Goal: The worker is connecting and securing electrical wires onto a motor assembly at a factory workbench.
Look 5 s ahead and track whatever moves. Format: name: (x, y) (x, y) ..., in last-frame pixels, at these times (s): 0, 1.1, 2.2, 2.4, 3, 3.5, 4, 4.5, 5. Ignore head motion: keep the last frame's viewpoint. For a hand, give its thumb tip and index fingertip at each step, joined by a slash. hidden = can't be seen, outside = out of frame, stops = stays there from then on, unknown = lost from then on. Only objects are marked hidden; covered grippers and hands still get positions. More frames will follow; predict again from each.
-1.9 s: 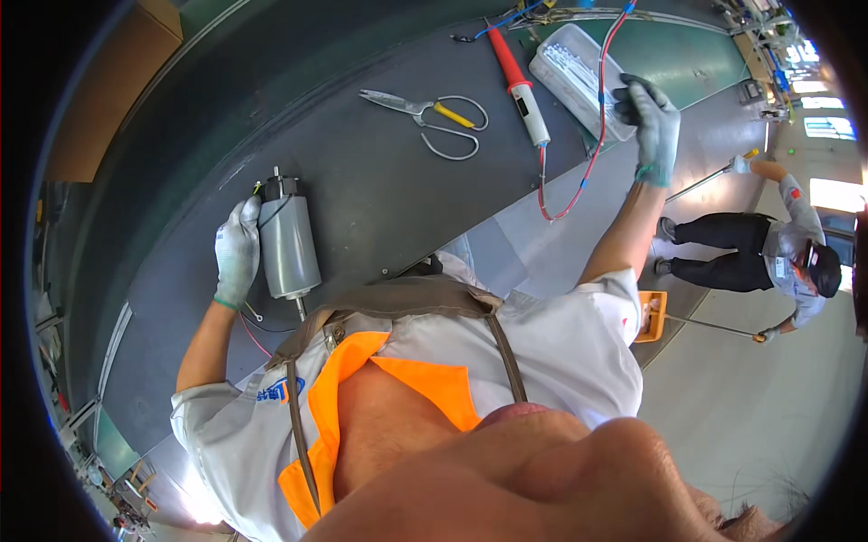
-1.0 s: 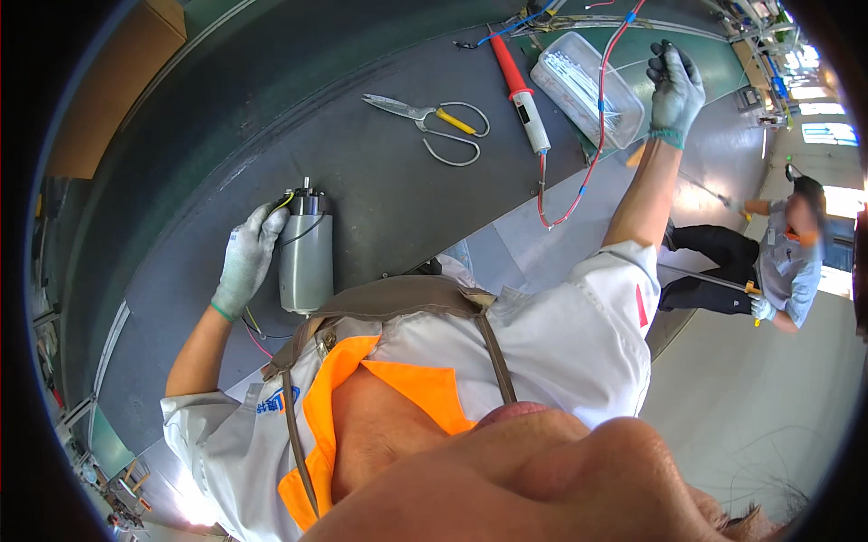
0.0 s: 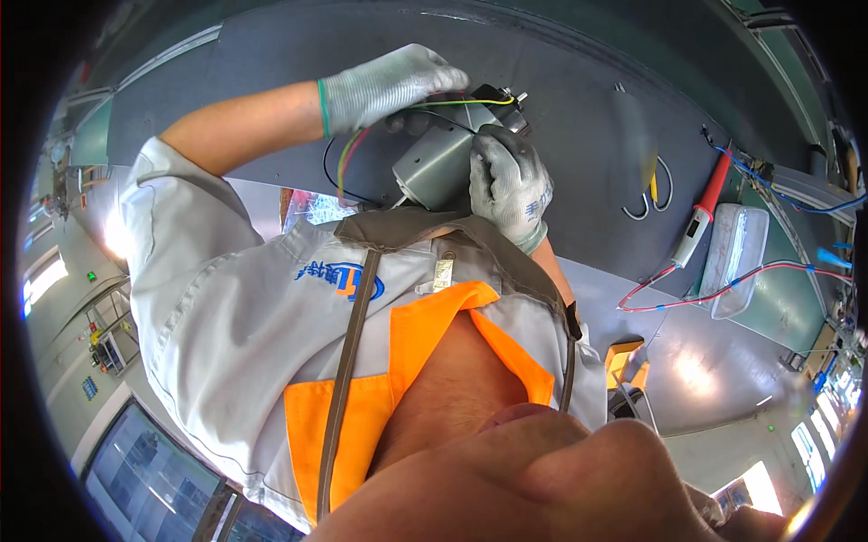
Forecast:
gray cylindrical motor with wires: (448, 152) (467, 160) (474, 176) (462, 174) (474, 171) (471, 168) (471, 168) (471, 168) outside
scissors with yellow handle: (642, 160) (642, 160) (642, 160) (642, 160) (632, 184) (594, 196) (580, 183) (633, 187) (633, 187)
white zip tie: (469, 118) (532, 102) hidden hidden (604, 109) (570, 99) (514, 69) hidden hidden
left hand: (475, 82)/(454, 112) (516, 102)/(520, 95) (517, 141)/(517, 130) (481, 142)/(505, 133) (563, 140)/(566, 125) (596, 77)/(589, 102) (540, 27)/(537, 52) (371, 147)/(364, 93) outside
right hand: (473, 158)/(475, 139) (546, 110)/(538, 81) (590, 107)/(571, 99) (582, 122)/(566, 122) (619, 235)/(640, 208) (581, 224)/(605, 195) (558, 215)/(591, 187) (552, 189)/(544, 194) (563, 33)/(568, 21)

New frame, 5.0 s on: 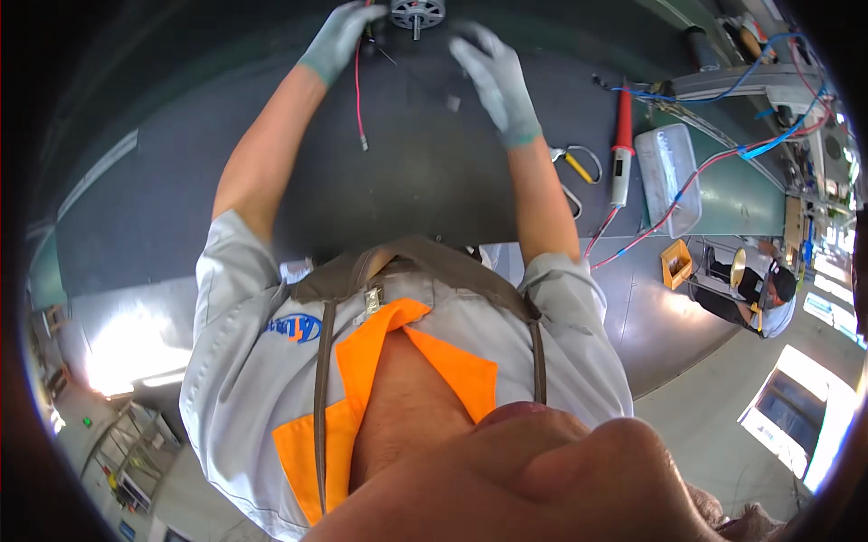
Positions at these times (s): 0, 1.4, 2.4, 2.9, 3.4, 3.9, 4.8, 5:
gray cylindrical motor with wires: (416, 11) outside stops
red and white test probe: (623, 149) (623, 149) (623, 149) (623, 149) (613, 141) (477, 61) (627, 146) (627, 146)
blue test lead with clip: (602, 83) (490, 113) (487, 110) (469, 106) (439, 111) (424, 99) (366, 143) (656, 102)
left hand: (361, 10)/(366, 12) (458, 63)/(483, 67) (461, 73)/(476, 75) (443, 80)/(460, 87) (405, 78)/(434, 80) (381, 68)/(416, 66) (310, 69)/(312, 72) (251, 87)/(230, 65)
right hand: (449, 47)/(452, 34) (504, 119)/(501, 84) (503, 114)/(499, 86) (492, 111)/(487, 82) (607, 166)/(623, 149) (484, 66)/(484, 45) (453, 142)/(437, 127) (515, 136)/(520, 126)

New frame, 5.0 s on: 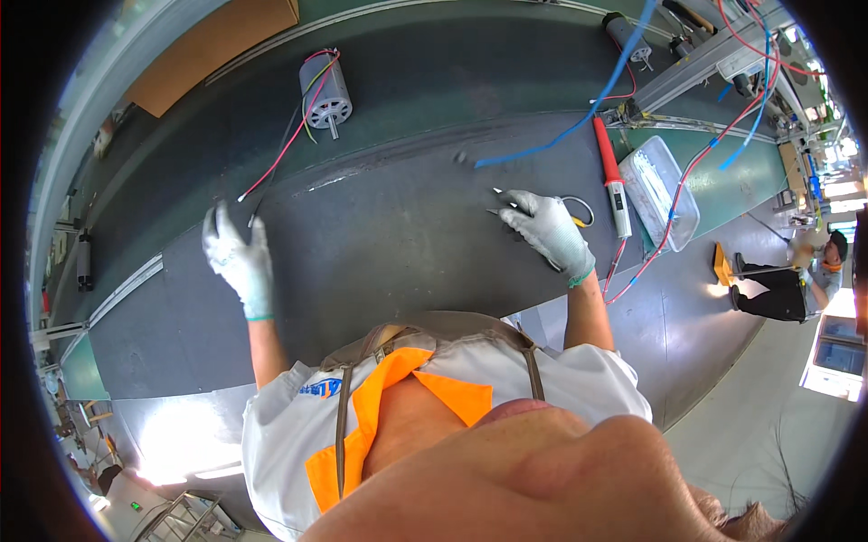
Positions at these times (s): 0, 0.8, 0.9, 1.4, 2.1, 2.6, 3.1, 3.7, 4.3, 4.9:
gray cylindrical motor with wires: (625, 37) (642, 42) (619, 37) (592, 42) (379, 264) (401, 269) (424, 270) (451, 279) (470, 285) (391, 292)
left hand: (259, 217)/(235, 201) (549, 196)/(555, 173) (546, 191)/(551, 168) (524, 123)/(517, 100) (359, 227)/(357, 238) (360, 186)/(359, 221) (383, 196)/(372, 192) (381, 230)/(369, 226) (378, 233)/(358, 253) (366, 236)/(356, 251)
right hand: (501, 208)/(504, 195) (627, 37)/(638, 37) (631, 49)/(645, 44) (596, 55)/(613, 59) (419, 241)/(403, 202) (330, 354)/(330, 344) (625, 152)/(626, 147) (639, 143)/(638, 143) (646, 149)/(648, 145) (466, 229)/(462, 220)

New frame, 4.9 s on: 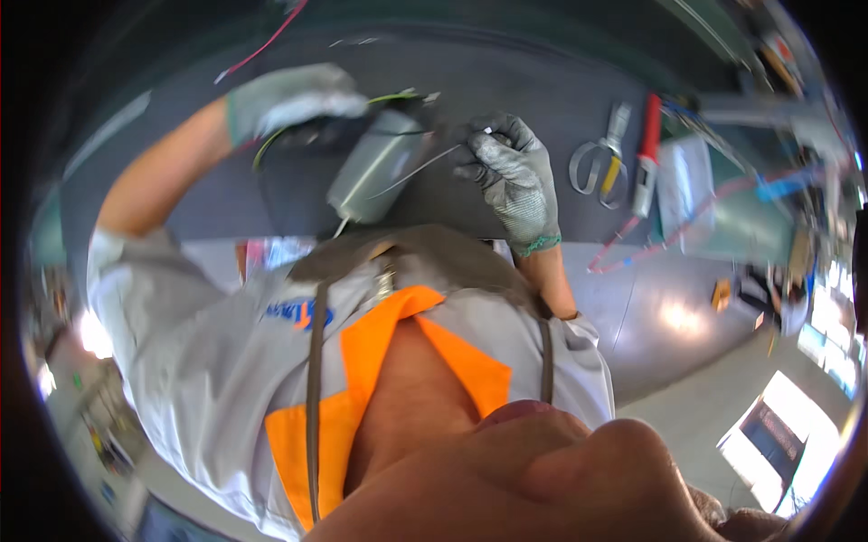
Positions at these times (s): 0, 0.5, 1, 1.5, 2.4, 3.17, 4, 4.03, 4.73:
gray cylindrical motor with wires: (378, 167) (386, 176) (395, 177) (404, 191) (416, 199) (411, 195) (414, 187) (414, 187) (425, 177)
scissors with yellow handle: (610, 146) (610, 146) (610, 146) (610, 146) (610, 146) (616, 152) (500, 167) (500, 167) (569, 153)
white zip tie: (431, 161) (373, 126) (431, 93) (450, 130) hidden (522, 101) (483, 91) (483, 91) hidden
left hand: (369, 108)/(350, 123) (377, 101)/(364, 133) (415, 101)/(411, 97) (441, 118)/(442, 104) (453, 147)/(449, 135) (475, 145)/(477, 117) (504, 60)/(509, 88) (500, 58)/(504, 89) (380, 217)/(378, 132)
right hand: (487, 135)/(486, 124) (403, 154)/(409, 136) (444, 96)/(445, 67) (454, 111)/(449, 90) (513, 88)/(500, 97) (592, 186)/(613, 168) (495, 213)/(511, 164) (496, 213)/(513, 164) (486, 188)/(487, 196)

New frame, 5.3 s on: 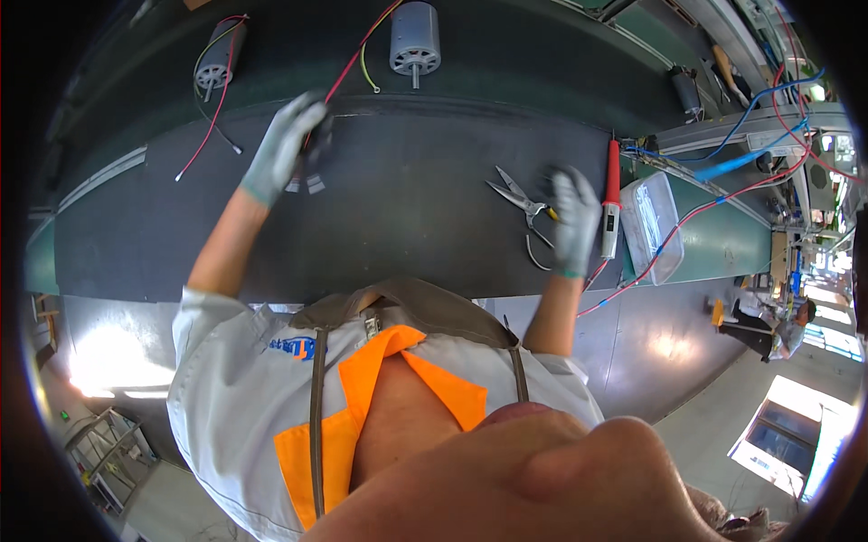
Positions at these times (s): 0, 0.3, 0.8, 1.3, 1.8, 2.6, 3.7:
red and white test probe: (612, 203) (612, 203) (612, 203) (612, 203) (612, 203) (612, 203) (475, 123)
blue test lead with clip: (632, 149) (622, 150) (602, 151) (578, 154) (385, 157) (375, 162) (347, 172)
left hand: (326, 107)/(335, 105) (349, 179)/(368, 182) (379, 173)/(398, 189) (386, 155)/(405, 160) (341, 118)/(361, 117) (356, 135)/(374, 133) (335, 146)/(356, 143)
right hand: (557, 175)/(558, 163) (650, 164)/(669, 160) (670, 151)/(664, 152) (549, 142)/(544, 143) (400, 170)/(393, 136) (396, 163)/(391, 127) (508, 149)/(509, 124)

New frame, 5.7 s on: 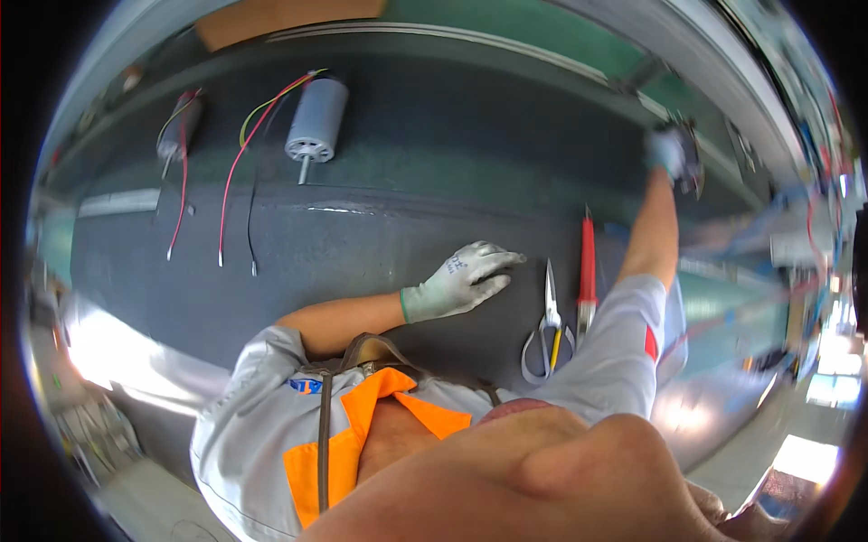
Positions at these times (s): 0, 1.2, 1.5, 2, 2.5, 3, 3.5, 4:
gray cylindrical motor with wires: (681, 149) (507, 185) (311, 350) (280, 413) (242, 423) (336, 288) (387, 136) (331, 142)
left hand: (506, 286)/(523, 265) (463, 188)/(442, 158) (345, 266)/(345, 233) (336, 297)/(340, 273) (303, 323)/(304, 283) (363, 253)/(349, 223) (385, 160)/(386, 154) (332, 150)/(333, 138)
right hand: (649, 134)/(659, 137) (529, 217)/(540, 194) (389, 350)/(403, 316) (298, 402)/(306, 381) (309, 406)/(314, 383) (387, 253)/(394, 249) (415, 170)/(430, 130) (398, 190)/(412, 153)

